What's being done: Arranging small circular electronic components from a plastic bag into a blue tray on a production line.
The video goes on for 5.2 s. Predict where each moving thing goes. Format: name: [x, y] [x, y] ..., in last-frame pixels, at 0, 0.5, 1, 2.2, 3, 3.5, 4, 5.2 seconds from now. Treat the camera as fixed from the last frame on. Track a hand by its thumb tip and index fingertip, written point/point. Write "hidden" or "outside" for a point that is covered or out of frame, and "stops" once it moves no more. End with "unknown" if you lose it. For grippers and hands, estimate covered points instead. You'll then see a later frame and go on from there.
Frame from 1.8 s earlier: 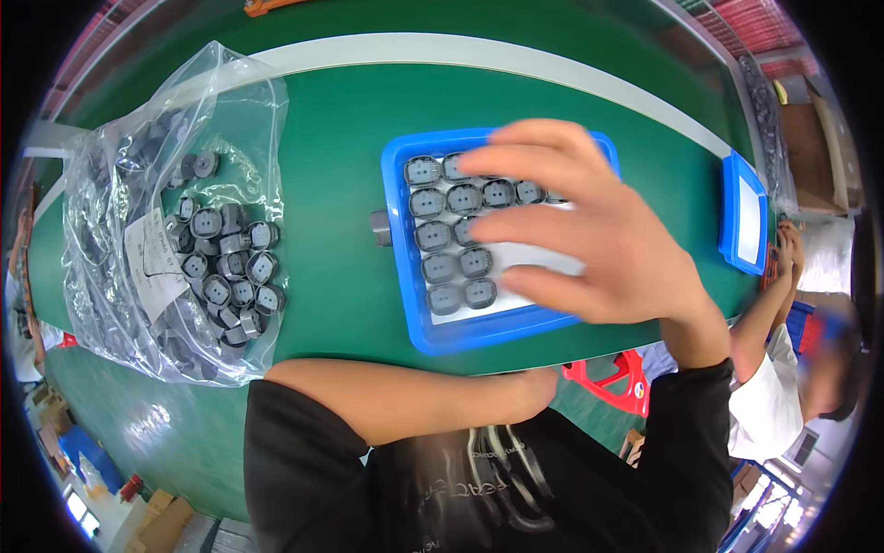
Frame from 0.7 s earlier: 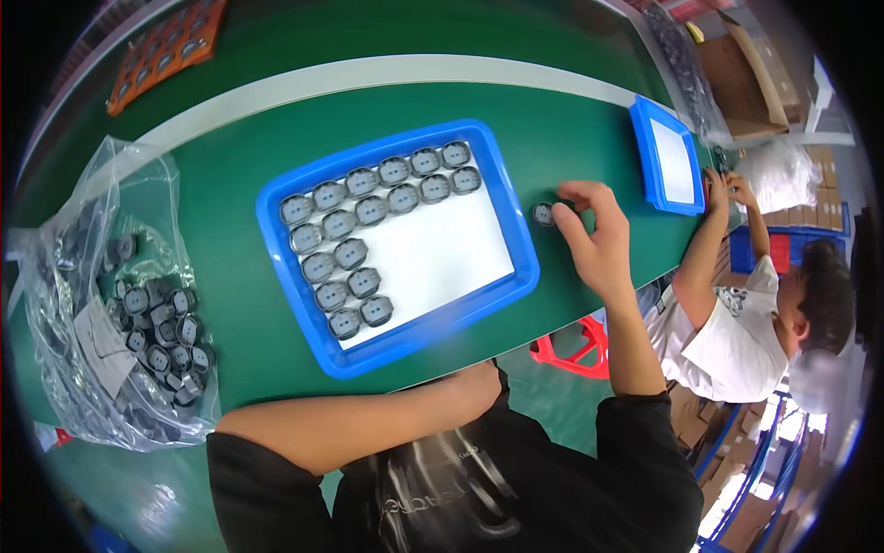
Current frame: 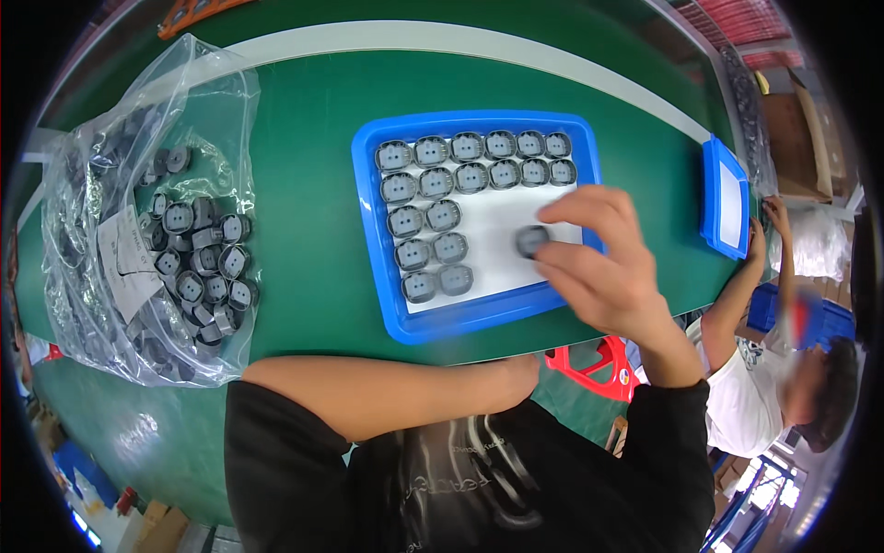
gray round plastic component: [532, 241] [484, 207] hidden [480, 208] stops
gray round plastic component: hidden hidden hidden [516, 264] [485, 241] stops
gray round plastic component: hidden hidden hidden hidden hidden [591, 215] [528, 257] [530, 259]
left hand: [502, 371]/[500, 360] [500, 392]/[505, 376] [521, 367]/[517, 355] [496, 375]/[501, 361] [497, 382]/[502, 367] [503, 379]/[502, 361] [498, 373]/[505, 357] [491, 378]/[503, 361]
right hand: [554, 255]/[557, 241] [502, 228]/[498, 219] [302, 262]/[221, 244] [526, 273]/[534, 251] [513, 258]/[509, 251] [569, 258]/[551, 213] [528, 275]/[530, 251] [538, 280]/[546, 270]

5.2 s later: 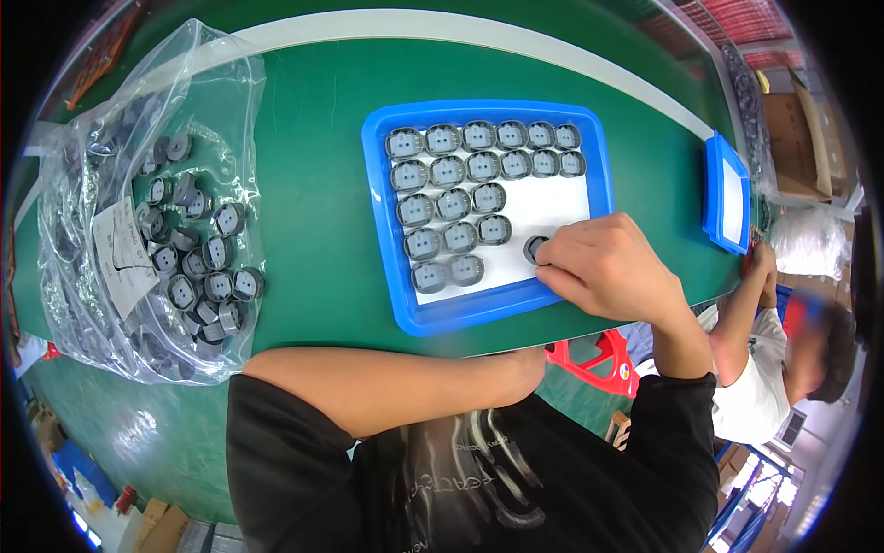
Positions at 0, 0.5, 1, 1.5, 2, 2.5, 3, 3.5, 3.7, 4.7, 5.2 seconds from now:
gray round plastic component: [537, 250] [510, 266] [499, 265] stops
gray round plastic component: hidden hidden hidden [573, 206] [557, 220] [538, 224] [527, 202] [520, 199] stops
right hand: [545, 272]/[552, 261] [530, 280]/[534, 276] [528, 277]/[520, 269] [559, 228]/[555, 197] [543, 235]/[541, 206] [538, 240]/[550, 218] [534, 227]/[529, 208] [535, 223]/[527, 212] [534, 222]/[528, 212] [525, 222]/[527, 207] [508, 235]/[505, 214]

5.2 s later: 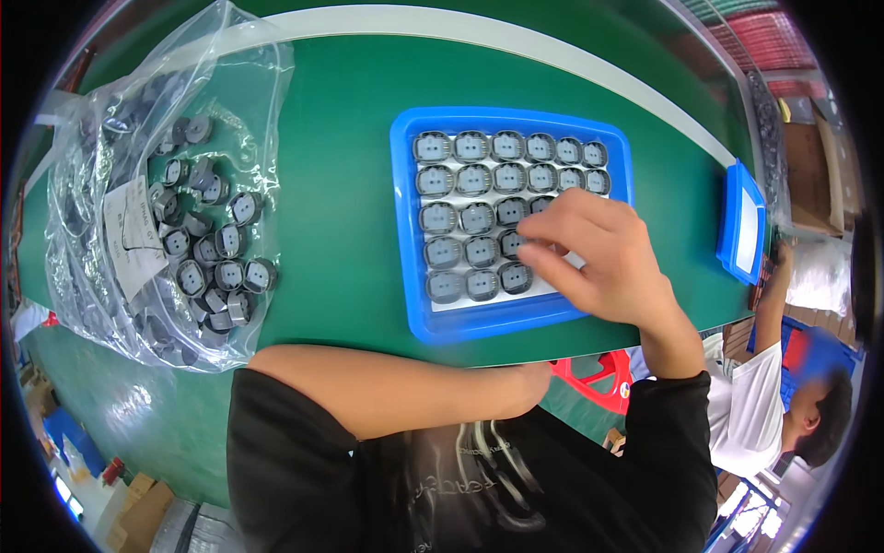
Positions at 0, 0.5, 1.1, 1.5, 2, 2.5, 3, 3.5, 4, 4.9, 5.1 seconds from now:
gray round plastic component: hidden hidden hidden hidden [238, 188] [323, 145] [313, 157] [285, 161] [276, 153] [565, 217] [560, 213]
left hand: [509, 382]/[505, 373] [515, 374]/[513, 362] [508, 387]/[517, 368] [516, 373]/[517, 361] [494, 383]/[503, 373] [501, 371]/[510, 354] [508, 376]/[508, 366] [506, 384]/[513, 368] [519, 378]/[515, 369] [507, 382]/[508, 372] [513, 385]/[512, 377]
right hand: [526, 249]/[525, 228] [271, 201]/[257, 181] [237, 209]/[228, 205] [238, 205]/[231, 192] [250, 185]/[257, 166] [309, 164]/[338, 131] [329, 162]/[317, 144] [316, 163]/[304, 158] [309, 154]/[310, 145] [589, 243]/[586, 230] [585, 237]/[581, 225]

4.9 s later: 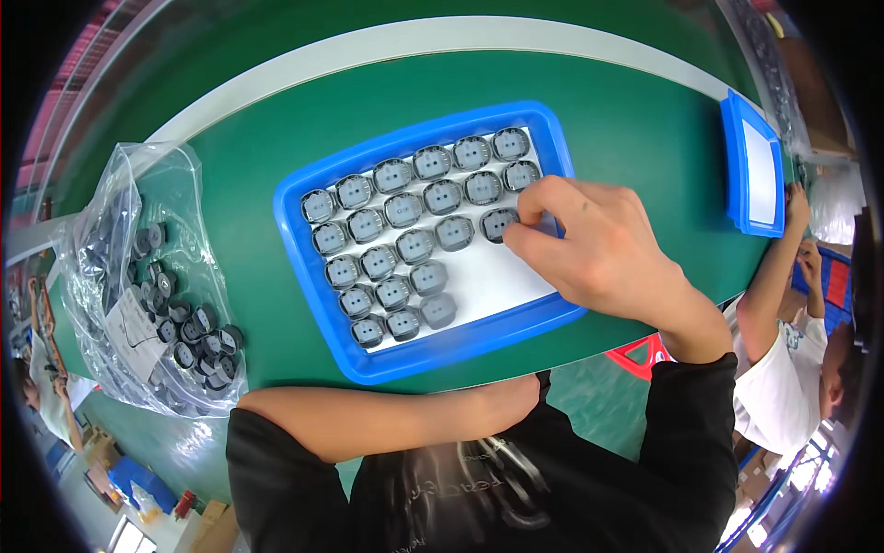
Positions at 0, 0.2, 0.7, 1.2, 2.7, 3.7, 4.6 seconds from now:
gray round plastic component: hidden hidden [612, 167] hidden hidden [529, 195] [529, 206]
right hand: [540, 245]/[528, 234] [532, 241]/[519, 231] [596, 198]/[572, 142] [586, 132]/[580, 116] [592, 161]/[587, 144] [553, 212]/[556, 205] [552, 229]/[553, 219]

